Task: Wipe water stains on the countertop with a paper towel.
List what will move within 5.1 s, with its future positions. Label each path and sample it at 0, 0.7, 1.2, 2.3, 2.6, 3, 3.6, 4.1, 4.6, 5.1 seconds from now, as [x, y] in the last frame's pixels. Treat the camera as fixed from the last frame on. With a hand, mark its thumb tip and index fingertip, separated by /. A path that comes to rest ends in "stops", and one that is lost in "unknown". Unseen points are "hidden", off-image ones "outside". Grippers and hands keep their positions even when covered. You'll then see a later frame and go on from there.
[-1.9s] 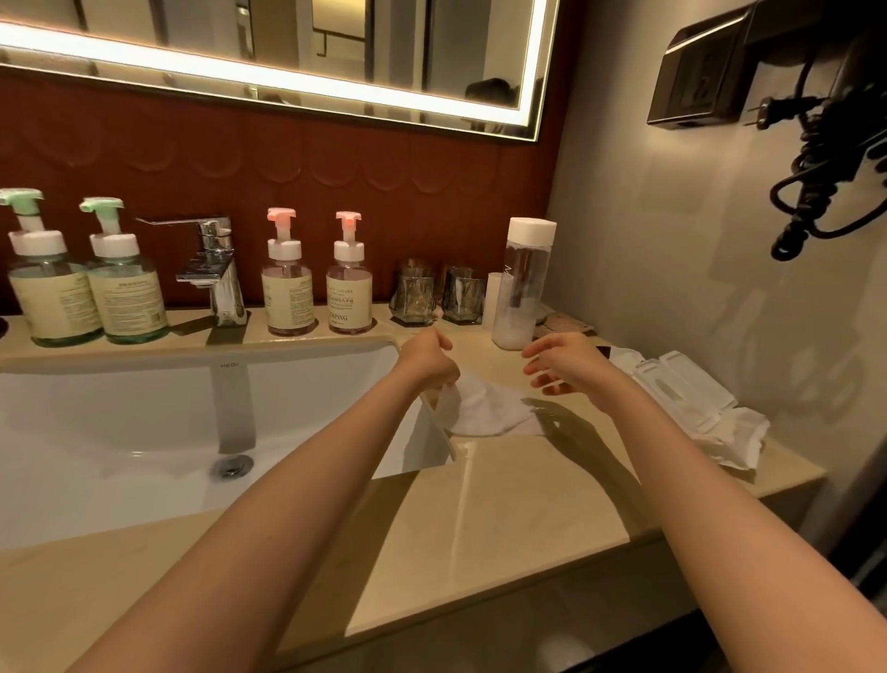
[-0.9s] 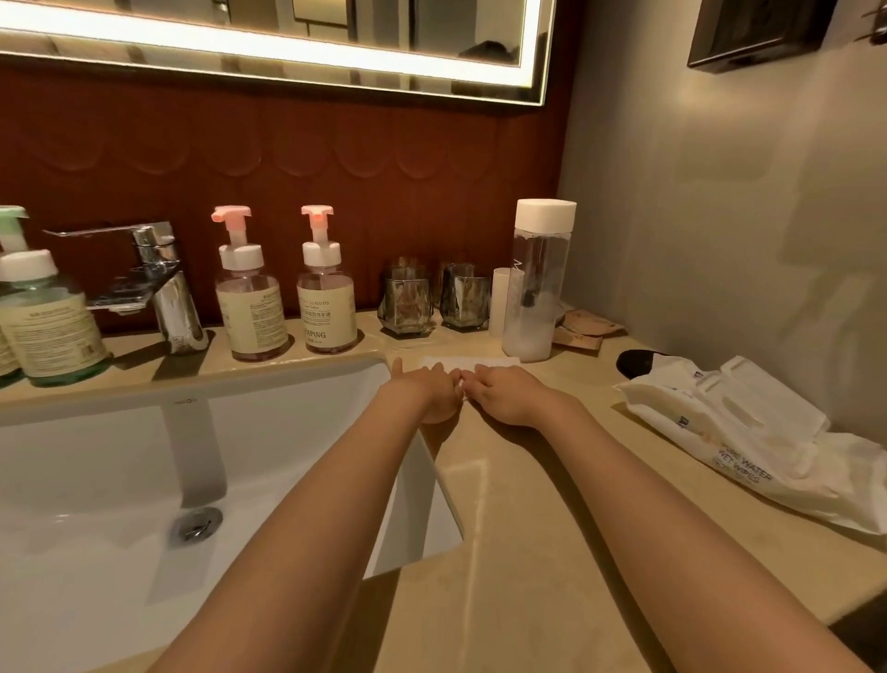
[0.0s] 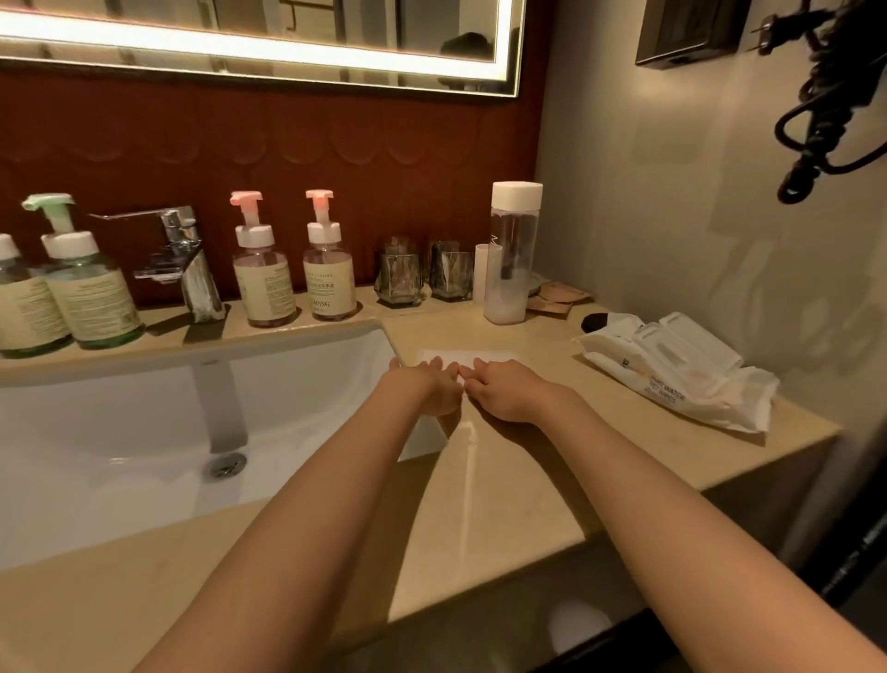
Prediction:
white paper towel: [464, 365] [539, 361] [519, 391] [579, 453] [496, 467] [483, 486] [324, 510] [133, 564] outside outside
left hand: [454, 394]/[454, 360] [536, 384]/[532, 358] [512, 414]/[507, 383] [602, 505]/[585, 456] [507, 512]/[501, 466] [457, 525]/[453, 492] [293, 562]/[307, 506] [90, 642]/[126, 560] outside outside
right hand: [465, 376]/[457, 360] [548, 374]/[540, 357] [521, 406]/[510, 385] [599, 465]/[580, 448] [511, 485]/[496, 461] [469, 520]/[461, 467] [312, 552]/[307, 496] [123, 622]/[137, 552] outside outside

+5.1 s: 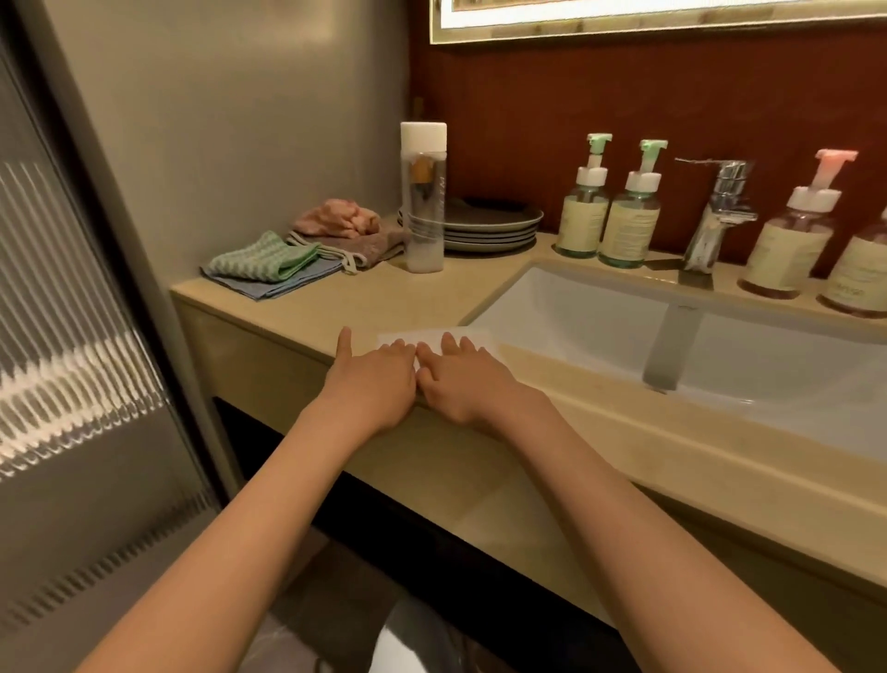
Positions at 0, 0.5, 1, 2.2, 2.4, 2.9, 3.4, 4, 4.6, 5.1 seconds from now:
white paper towel: [427, 341] [370, 317] [338, 295] [449, 273] [469, 269] [469, 280] [446, 300] [470, 330] [579, 400] [816, 488]
left hand: [405, 360]/[410, 340] [346, 349]/[363, 309] [320, 324]/[326, 295] [439, 291]/[443, 281] [458, 290]/[459, 280] [456, 296]/[454, 296] [436, 318]/[429, 318] [465, 337]/[452, 335] [599, 385]/[592, 372] [843, 461]/[836, 444]
right hand: [417, 365]/[417, 338] [357, 351]/[353, 317] [327, 323]/[320, 293] [444, 285]/[448, 290] [465, 279]/[465, 288] [466, 295]/[463, 301] [446, 318]/[444, 322] [467, 348]/[462, 353] [595, 389]/[591, 388] [852, 476]/[842, 480]

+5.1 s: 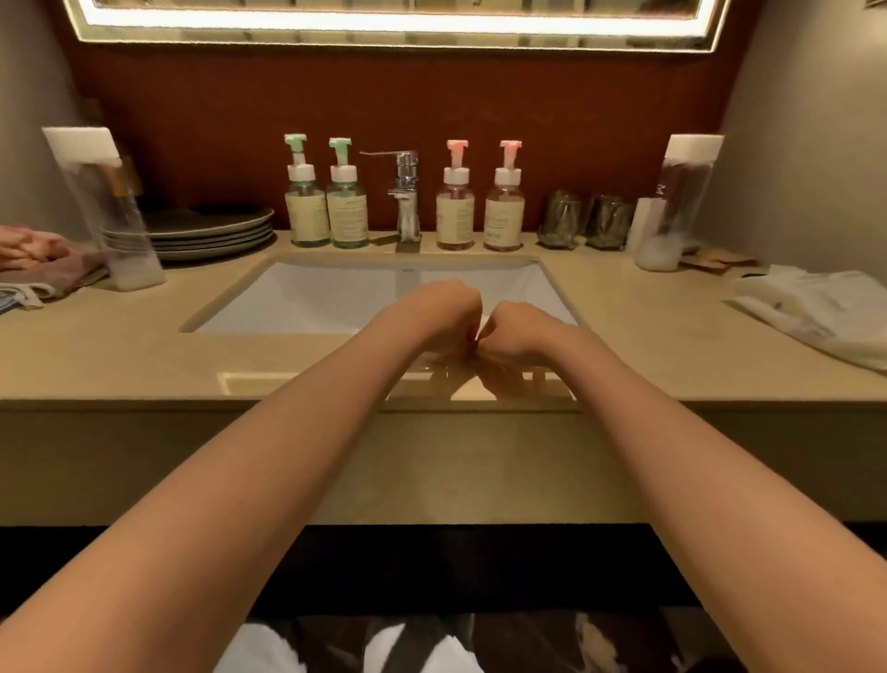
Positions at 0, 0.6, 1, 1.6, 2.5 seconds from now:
white paper towel: [457, 361] [620, 383] [790, 399] [869, 575] outside
left hand: [470, 340]/[471, 331] [641, 353]/[629, 345] [823, 372]/[809, 368] [869, 549]/outside [793, 640]/[802, 617]
right hand: [474, 346]/[477, 352] [640, 362]/[631, 370] [824, 372]/[816, 363] [874, 561]/[884, 565] outside

